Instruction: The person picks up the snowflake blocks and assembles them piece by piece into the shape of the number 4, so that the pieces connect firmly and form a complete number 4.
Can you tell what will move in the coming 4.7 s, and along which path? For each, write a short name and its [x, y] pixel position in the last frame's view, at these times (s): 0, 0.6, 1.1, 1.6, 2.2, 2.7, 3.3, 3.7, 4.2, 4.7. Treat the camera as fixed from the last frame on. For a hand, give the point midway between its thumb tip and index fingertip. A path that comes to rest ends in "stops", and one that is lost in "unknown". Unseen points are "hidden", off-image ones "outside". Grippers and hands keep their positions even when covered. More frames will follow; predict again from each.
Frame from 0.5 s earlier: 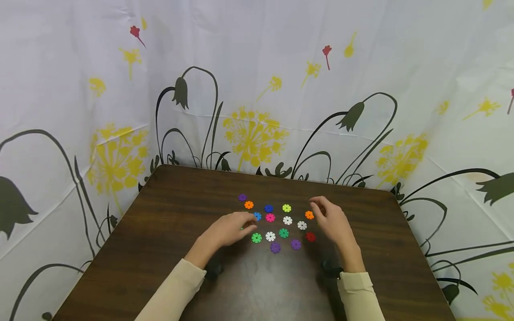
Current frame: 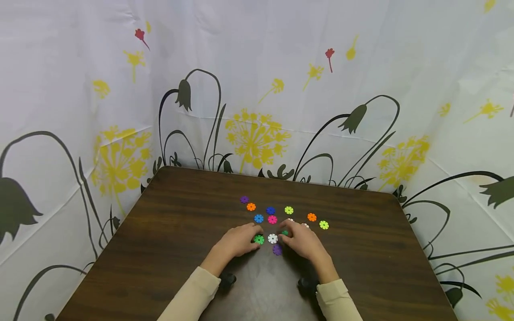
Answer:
bright green snowflake block: [259, 240] [259, 238] [259, 238] [259, 238] [264, 217] [272, 200] [273, 202] stops
white snowflake block: [272, 238] [272, 237] [271, 236] [273, 237] [282, 226] [294, 208] [283, 204] stops
left hand: [252, 239] [252, 237] [252, 238] [251, 237] [256, 219] [263, 201] stops
right hand: [269, 231] [264, 236] [264, 236] [262, 236] [273, 226] [285, 208] [277, 204] [275, 204] [275, 206] [277, 201]

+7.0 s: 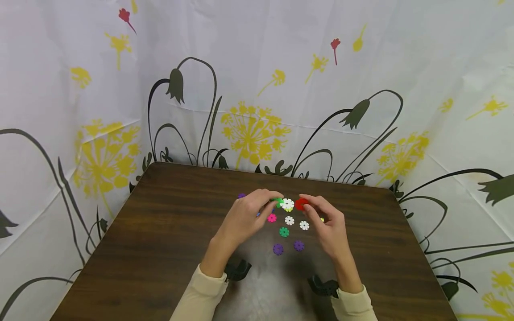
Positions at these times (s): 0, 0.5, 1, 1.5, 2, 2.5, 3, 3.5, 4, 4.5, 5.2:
bright green snowflake block: [279, 202] [278, 201] [278, 201] [242, 183] [199, 176] [205, 178] [233, 184] [250, 190] [260, 197] [260, 197] [261, 204]
white snowflake block: [288, 205] [286, 205] [283, 203] [251, 184] [208, 174] [213, 178] [241, 183] [257, 191] [268, 198] stops
red snowflake block: [301, 204] [298, 205] [293, 202] [261, 183] [218, 171] [222, 174] [251, 181] [268, 191] [279, 197] [279, 197] [279, 202]
white snowflake block: [304, 225] [304, 225] [304, 225] [304, 225] [304, 225] [302, 227] [299, 233] [292, 203] [290, 200] stops
left hand: [269, 200] [269, 202] [267, 202] [234, 186] [192, 178] [197, 180] [224, 186] [240, 193] [250, 200] [252, 200] [267, 200]
right hand: [293, 201] [288, 202] [282, 203] [288, 207] [294, 225] [295, 229] [293, 234] [287, 206] [285, 202] [284, 201] [280, 202]

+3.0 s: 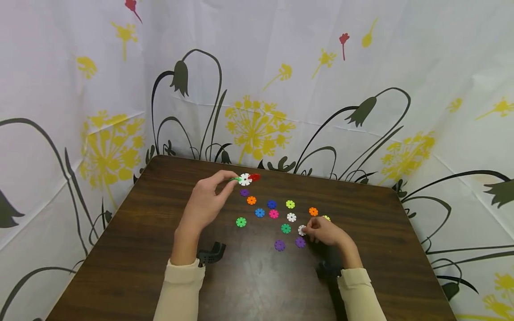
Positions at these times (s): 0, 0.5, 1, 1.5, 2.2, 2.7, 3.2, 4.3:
bright green snowflake block: [237, 179] [254, 187] [264, 193] [264, 193] [265, 200] [262, 197] [255, 198] [251, 197]
white snowflake block: [245, 179] [261, 187] [272, 195] [272, 195] [271, 197] [267, 195] [260, 196] [256, 196]
red snowflake block: [255, 177] [272, 188] [283, 194] [283, 194] [283, 199] [277, 194] [271, 194] [268, 196]
white snowflake block: [302, 230] [298, 199] [295, 197] [296, 195] [293, 194] [289, 191] [284, 190] [282, 192]
purple snowflake block: [279, 245] [279, 245] [279, 245] [279, 245] [279, 245] [279, 245] [279, 245] [292, 215]
left hand: [228, 182] [244, 189] [254, 196] [256, 196] [271, 197] [269, 197] [263, 197] [260, 198]
right hand: [294, 231] [290, 203] [289, 199] [288, 198] [283, 198] [280, 204] [271, 237] [285, 214]

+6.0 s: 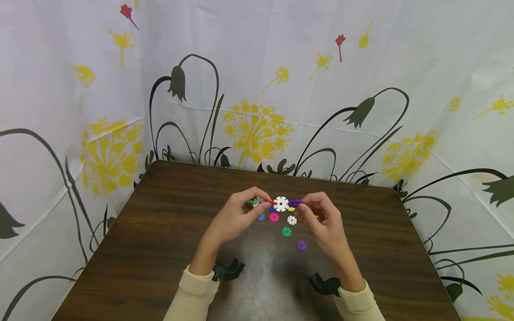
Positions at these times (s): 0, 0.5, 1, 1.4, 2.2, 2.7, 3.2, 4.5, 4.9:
bright green snowflake block: [251, 202] [252, 205] [247, 206] [248, 202] [186, 185] [190, 185] [224, 190] [255, 207] [252, 207]
white snowflake block: [259, 202] [259, 205] [255, 205] [256, 201] [194, 180] [199, 178] [231, 186] [261, 206] [261, 209]
red snowflake block: [271, 202] [272, 206] [267, 207] [266, 202] [202, 172] [208, 172] [239, 181] [272, 205] [271, 206]
white snowflake block: [281, 204] [282, 207] [277, 208] [278, 203] [211, 166] [217, 168] [249, 178] [284, 205] [284, 210]
purple snowflake block: [295, 203] [293, 205] [286, 206] [289, 203] [219, 160] [225, 162] [258, 173] [294, 203] [293, 206]
teal green snowflake block: [287, 232] [287, 232] [287, 232] [287, 232] [287, 232] [286, 235] [290, 216] [305, 201] [301, 203]
left hand: [261, 206] [261, 208] [257, 209] [257, 204] [195, 173] [199, 174] [231, 184] [268, 205] [271, 211]
right hand: [290, 205] [287, 205] [279, 210] [278, 208] [275, 230] [278, 232] [285, 215] [298, 202] [296, 208]

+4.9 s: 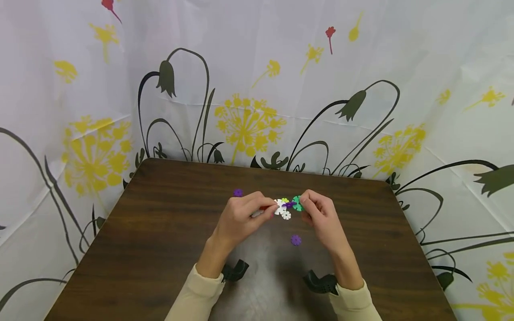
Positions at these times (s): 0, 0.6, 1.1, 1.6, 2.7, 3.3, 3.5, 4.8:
white snowflake block: [257, 206] [256, 210] [246, 204] [234, 199] [236, 206] [239, 210] [240, 212] hidden
red snowflake block: [267, 203] [265, 205] [254, 201] [240, 194] [242, 201] [245, 203] [245, 206] [246, 209]
white snowflake block: [279, 207] [275, 203] [265, 199] [251, 191] [252, 198] [254, 202] stops
purple snowflake block: [289, 204] [287, 202] [275, 197] [260, 187] [262, 195] [263, 196] stops
teal green snowflake block: [298, 203] [297, 201] [285, 198] [269, 186] [272, 195] [274, 195] stops
neon yellow snowflake block: hidden hidden hidden [320, 216] [319, 210] [312, 200] [304, 196] [288, 193]
left hand: [267, 209] [268, 207] [255, 201] [240, 193] [248, 199] [251, 200] [251, 203] [257, 200]
right hand: [291, 204] [298, 198] [306, 207] [310, 212] [310, 209] [304, 198] [296, 196] [280, 194]

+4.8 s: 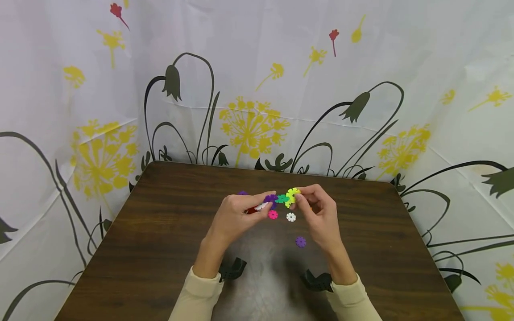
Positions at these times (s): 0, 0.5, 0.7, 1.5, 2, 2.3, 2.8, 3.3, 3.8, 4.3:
red snowflake block: [251, 210] [252, 211] [249, 209] [236, 199] [231, 194] [227, 190] [230, 189] [234, 190] [231, 191] [241, 192]
white snowflake block: [261, 207] [261, 206] [259, 205] [243, 194] hidden hidden hidden hidden hidden hidden
purple snowflake block: [271, 199] [271, 199] [269, 198] [253, 188] [228, 179] [222, 172] [226, 170] [233, 170] [244, 176] [256, 181]
teal green snowflake block: [282, 199] [283, 200] [281, 200] [264, 183] [232, 172] [222, 165] [228, 162] [236, 162] [251, 168] [265, 176]
neon yellow snowflake block: [293, 194] [293, 195] [291, 196] [274, 178] [238, 163] [224, 154] [229, 151] [239, 151] [257, 158] [273, 169]
neon yellow snowflake block: [289, 203] [289, 203] [289, 203] [289, 203] [289, 203] [287, 204] [289, 203] [291, 202] [291, 202] [290, 185]
left hand: [262, 202] [264, 201] [263, 200] [245, 193] [221, 186] [218, 178] [222, 176] [225, 178] [236, 181] [248, 185]
right hand: [285, 195] [285, 195] [284, 195] [284, 184] [283, 199] [282, 200] [281, 202] [282, 203] [284, 201] [285, 190]

